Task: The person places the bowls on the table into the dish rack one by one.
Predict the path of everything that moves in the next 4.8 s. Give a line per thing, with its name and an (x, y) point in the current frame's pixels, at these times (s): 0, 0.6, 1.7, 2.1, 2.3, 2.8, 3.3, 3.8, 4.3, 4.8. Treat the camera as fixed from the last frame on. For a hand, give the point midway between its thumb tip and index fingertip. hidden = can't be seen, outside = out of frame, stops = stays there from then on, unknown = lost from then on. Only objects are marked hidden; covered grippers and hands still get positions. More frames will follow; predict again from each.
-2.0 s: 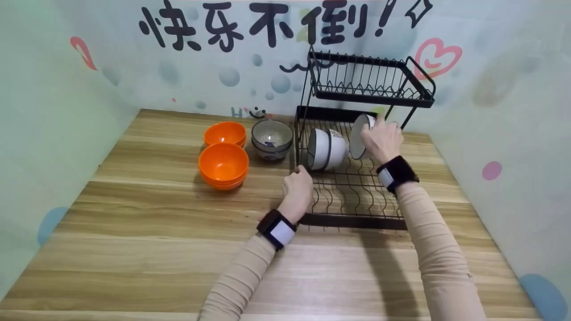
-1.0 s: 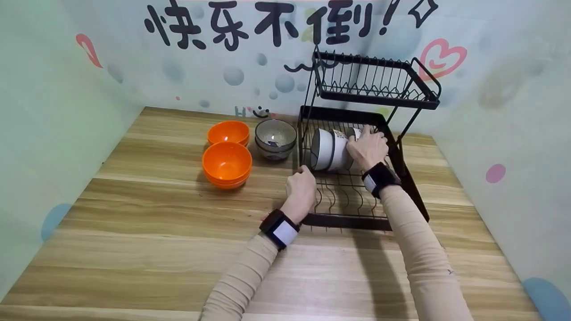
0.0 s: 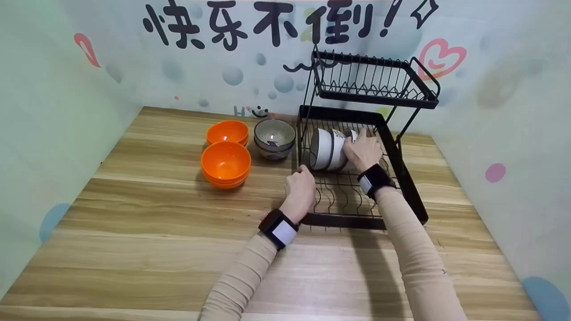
left hand: (304, 174) (304, 173) (303, 171) (303, 173) (304, 174) (303, 171) (302, 170) (294, 140) (284, 137) (279, 140)
right hand: (355, 128) (352, 126) (351, 128) (351, 130) (352, 134) (351, 145) (347, 148) stops

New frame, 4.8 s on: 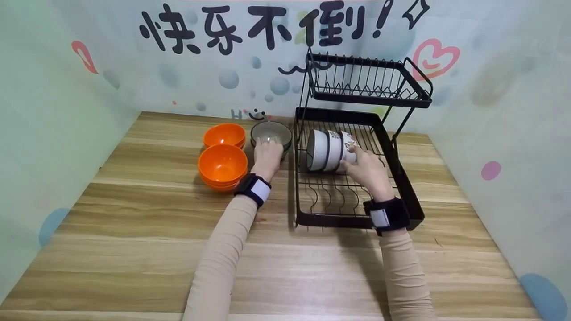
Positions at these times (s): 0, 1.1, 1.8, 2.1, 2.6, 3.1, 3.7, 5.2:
gray ceramic bowl with blue motif: (270, 136) (270, 137) (272, 131) (277, 130) (295, 137) (316, 148) (331, 155) (339, 157)
left hand: (275, 142) (275, 140) (275, 136) (278, 137) (291, 147) (308, 159) (319, 167) (323, 164)
right hand: (344, 150) (344, 149) (346, 143) (346, 142) (345, 139) (340, 140) (345, 145) (354, 142)

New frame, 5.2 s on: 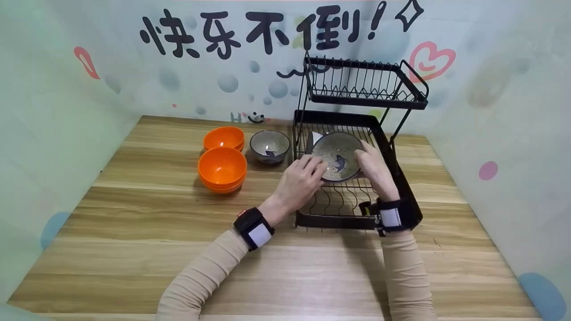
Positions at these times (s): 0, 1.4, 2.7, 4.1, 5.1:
gray ceramic bowl with blue motif: (338, 157) (367, 153) (374, 145) (361, 150) (359, 150)
left hand: (323, 164) (297, 179) stops
right hand: (352, 142) (386, 133) (383, 120) (366, 126) (362, 129)

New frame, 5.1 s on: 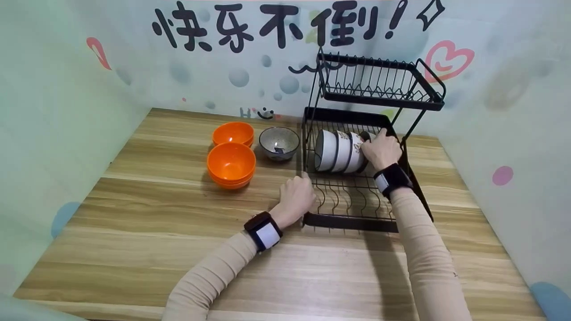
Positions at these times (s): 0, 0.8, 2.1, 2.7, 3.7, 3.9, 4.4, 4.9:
left hand: (304, 174) (305, 176) (305, 177) (305, 176) (298, 142) (291, 142) (285, 146) (284, 147)
right hand: (374, 129) (374, 130) (370, 125) (372, 127) (359, 148) stops

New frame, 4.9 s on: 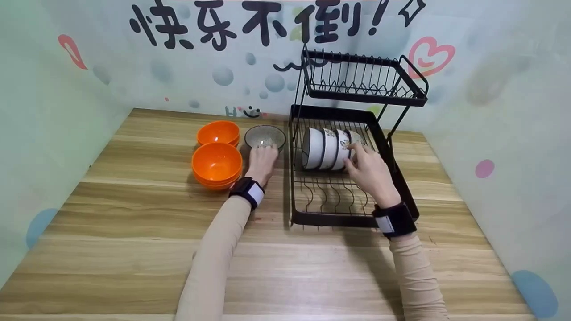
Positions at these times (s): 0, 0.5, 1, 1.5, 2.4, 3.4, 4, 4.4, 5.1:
gray ceramic bowl with blue motif: (265, 141) (267, 139) (273, 135) (304, 147) (329, 155) (340, 155) (349, 154) (356, 154) (381, 149)
left hand: (271, 145) (273, 144) (274, 144) (298, 159) (317, 169) (311, 155) (294, 169) stops
right hand: (345, 148) (346, 146) (355, 142) (349, 140) (343, 140) (351, 139) (364, 137) (369, 135) (398, 133)

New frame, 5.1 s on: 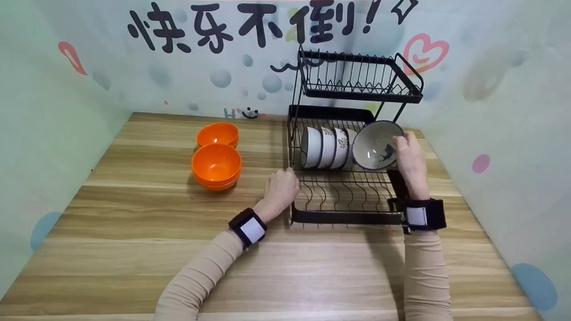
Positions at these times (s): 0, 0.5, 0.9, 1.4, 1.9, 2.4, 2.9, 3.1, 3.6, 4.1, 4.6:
gray ceramic bowl with blue motif: (378, 145) (383, 136) (384, 136) (375, 140) (370, 144) (367, 144) stops
right hand: (395, 130) (399, 116) (395, 117) (383, 117) (375, 125) (370, 127) (367, 127) (365, 127) (365, 127) (366, 134) (362, 147)

